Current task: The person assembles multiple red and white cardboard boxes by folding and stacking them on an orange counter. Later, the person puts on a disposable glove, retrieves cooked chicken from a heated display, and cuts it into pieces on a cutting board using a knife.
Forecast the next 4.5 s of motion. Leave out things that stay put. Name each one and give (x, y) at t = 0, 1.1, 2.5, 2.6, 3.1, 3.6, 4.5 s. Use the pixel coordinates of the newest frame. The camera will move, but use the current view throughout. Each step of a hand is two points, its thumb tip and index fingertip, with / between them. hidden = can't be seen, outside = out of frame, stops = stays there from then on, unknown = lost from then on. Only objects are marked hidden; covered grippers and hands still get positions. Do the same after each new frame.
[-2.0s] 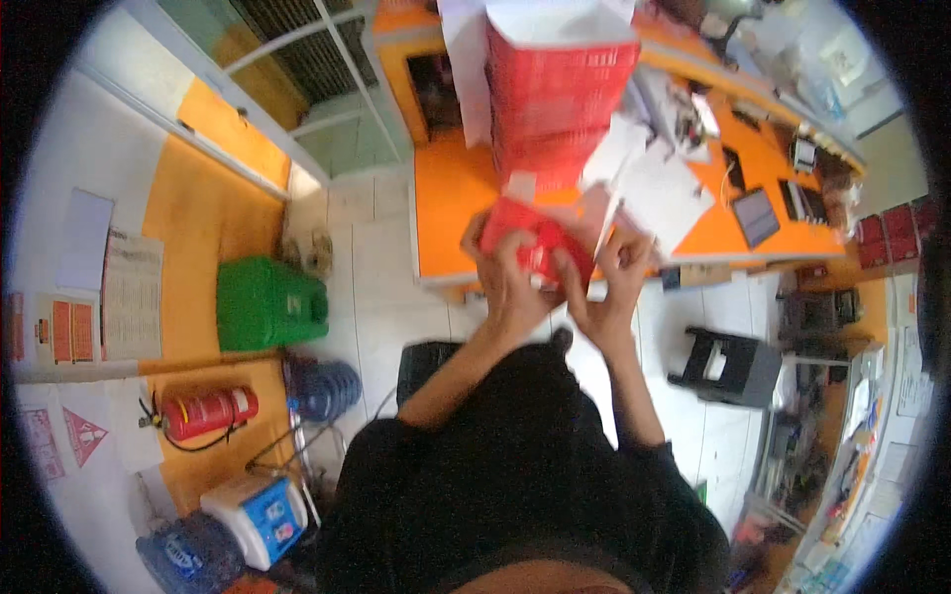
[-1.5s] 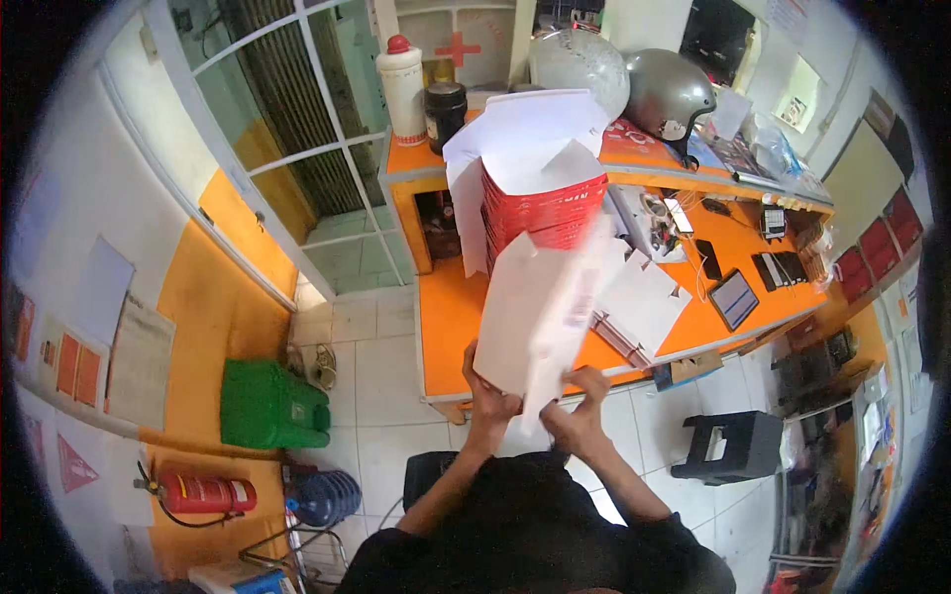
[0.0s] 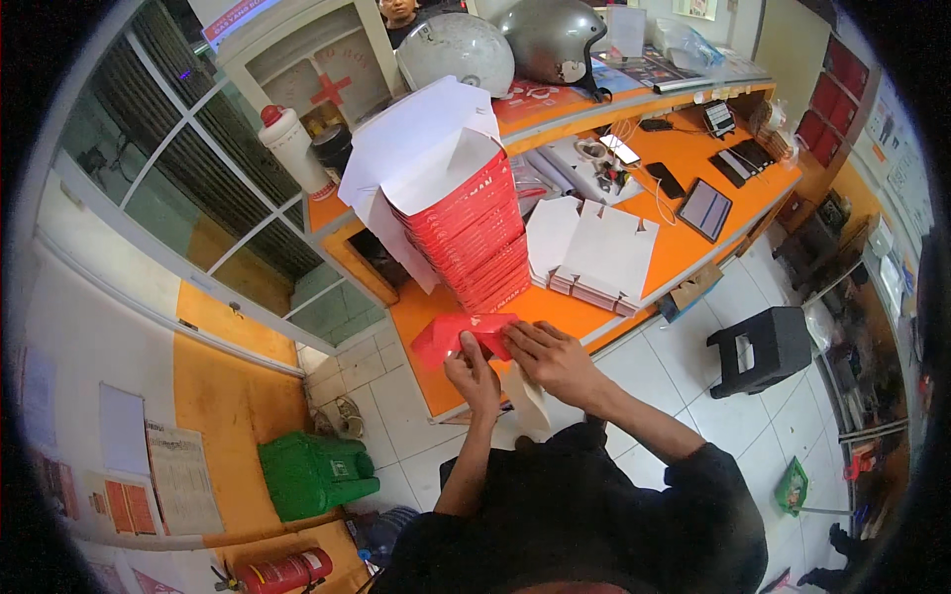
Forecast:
red and white cardboard box: (473, 342) (519, 343) (502, 329) (509, 324) (432, 174) (443, 152) (451, 160)
left hand: (476, 336)/(494, 342) (546, 389)/(503, 351) (541, 360)/(489, 328) (542, 359)/(494, 323) (436, 230)/(399, 187) (443, 232)/(406, 203) (437, 231)/(397, 205)
right hand: (525, 360)/(516, 334) (523, 375)/(527, 358) (511, 348)/(508, 313) (509, 342)/(504, 309) (374, 198)/(378, 163) (386, 178)/(383, 152) (381, 174)/(379, 168)

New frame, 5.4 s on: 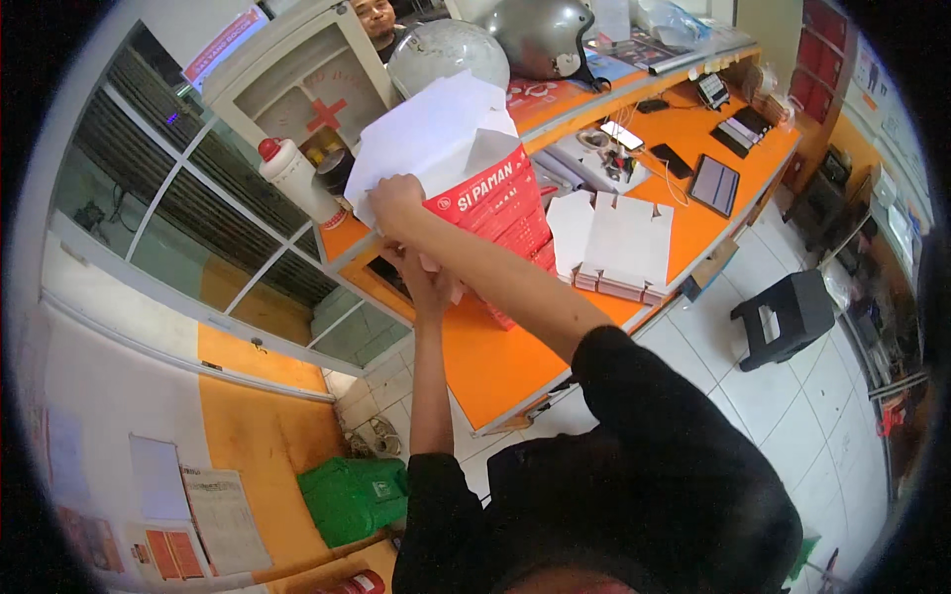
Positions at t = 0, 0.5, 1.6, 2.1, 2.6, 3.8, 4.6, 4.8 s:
red and white cardboard box: (453, 171) (434, 180) (476, 147) stops
plastic bag of striped food boxes: (779, 107) (779, 107) (779, 107) (779, 107) (779, 107) (778, 105) (730, 9) outside
left hand: (455, 252)/(426, 232) (434, 253)/(406, 244) (791, 299)/(785, 296) (766, 178)/(763, 176) (762, 177)/(759, 178) (756, 193)/(751, 192) (753, 178)/(749, 179) (753, 180)/(749, 182)
right hand: (386, 218)/(384, 209) (370, 221)/(371, 215) (791, 349)/(792, 352) (794, 294)/(794, 300) (800, 199)/(800, 199) (779, 120)/(780, 118) outside outside

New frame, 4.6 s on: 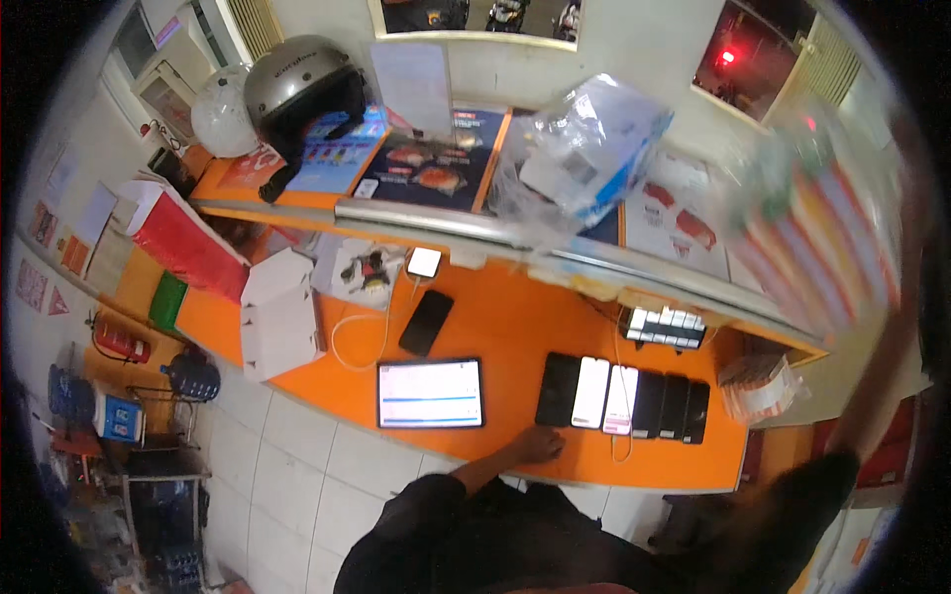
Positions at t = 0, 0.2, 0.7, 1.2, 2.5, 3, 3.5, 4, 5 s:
plastic bag of striped food boxes: (810, 235) (587, 11) outside (538, 12) hidden hidden hidden hidden hidden
left hand: (557, 451)/(551, 445) (563, 451)/(560, 446) (565, 462)/(567, 455) (561, 459)/(560, 450) (552, 437)/(545, 432) (536, 444)/(530, 441) stops

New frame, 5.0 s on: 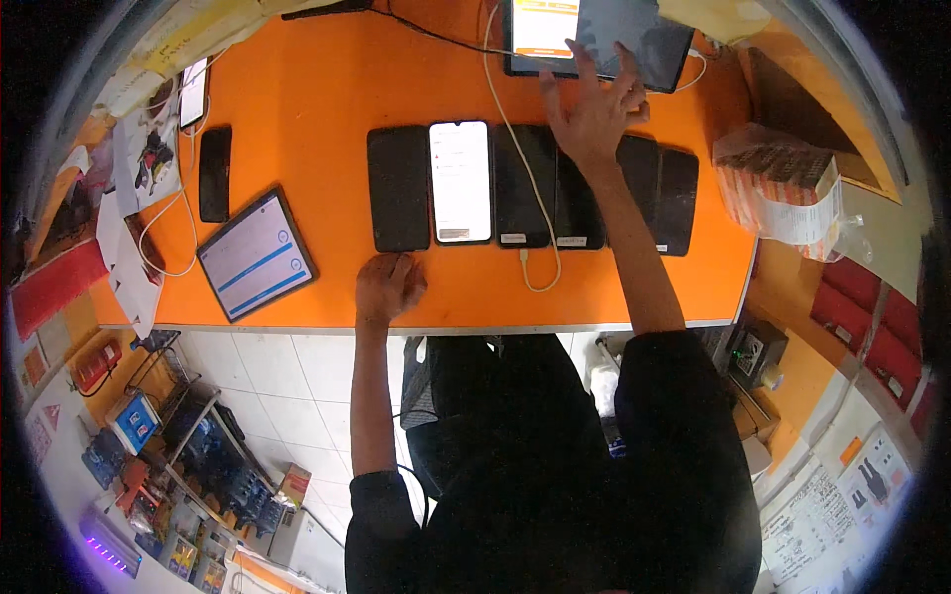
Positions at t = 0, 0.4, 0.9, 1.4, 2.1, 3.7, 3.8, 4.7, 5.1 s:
right hand: (545, 79)/(573, 45) (562, 118)/(588, 82) (573, 97)/(596, 63) (583, 116)/(608, 85) (581, 104)/(604, 77) unknown

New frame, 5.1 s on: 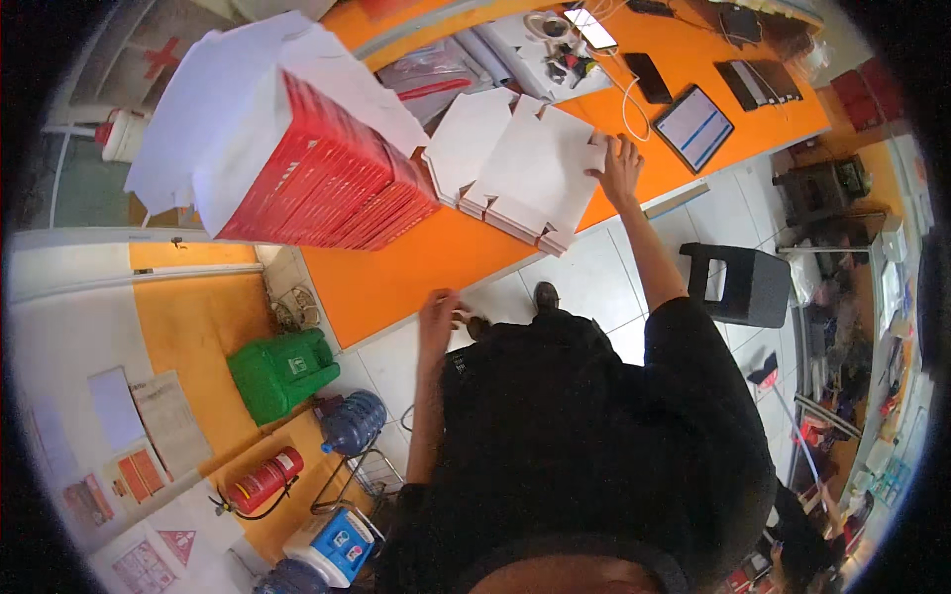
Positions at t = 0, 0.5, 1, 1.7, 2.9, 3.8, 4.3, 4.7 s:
red and white cardboard box: (523, 163) (526, 165) (521, 159) (609, 158) (608, 180) (650, 173) (665, 137) (683, 112)
left hand: (451, 296)/(454, 295) (573, 291)/(571, 291) (562, 296)/(561, 297) (522, 270)/(538, 260) (632, 163)/(619, 161) (678, 143)/(660, 139) (726, 103)/(707, 100) (738, 85)/(722, 81)
right hand: (590, 169)/(608, 138) (589, 141)/(596, 124) (594, 166)/(605, 137) (653, 165)/(647, 150) (602, 49)/(606, 34) (658, 55)/(660, 43) (728, 19)/(739, 16) (748, 74)/(749, 61)

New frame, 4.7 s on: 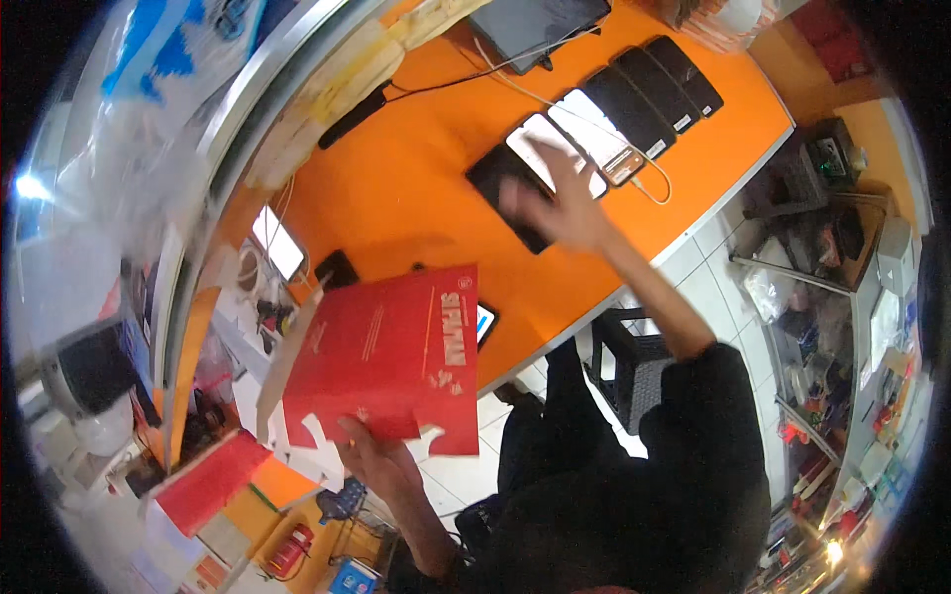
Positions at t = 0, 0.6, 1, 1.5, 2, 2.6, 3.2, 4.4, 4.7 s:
red and white cardboard box: (379, 359) (339, 554) (389, 564) (437, 552) (491, 466) (533, 406) (523, 469) (324, 593) (292, 569)
left hand: (346, 426)/(341, 399) (371, 550)/(362, 540) (399, 564)/(401, 554) (401, 541)/(408, 518) (460, 469)/(462, 445) (518, 420)/(523, 392) (510, 489)/(494, 480) (346, 584)/outside (318, 583)/(312, 577)
right hand: (519, 188)/(531, 140) outside/(386, 575) (414, 575)/(419, 568) (477, 575)/(458, 572) (553, 460)/(518, 465) (585, 417)/(566, 397) (548, 429)/(544, 398) outside (319, 587)/(311, 584)

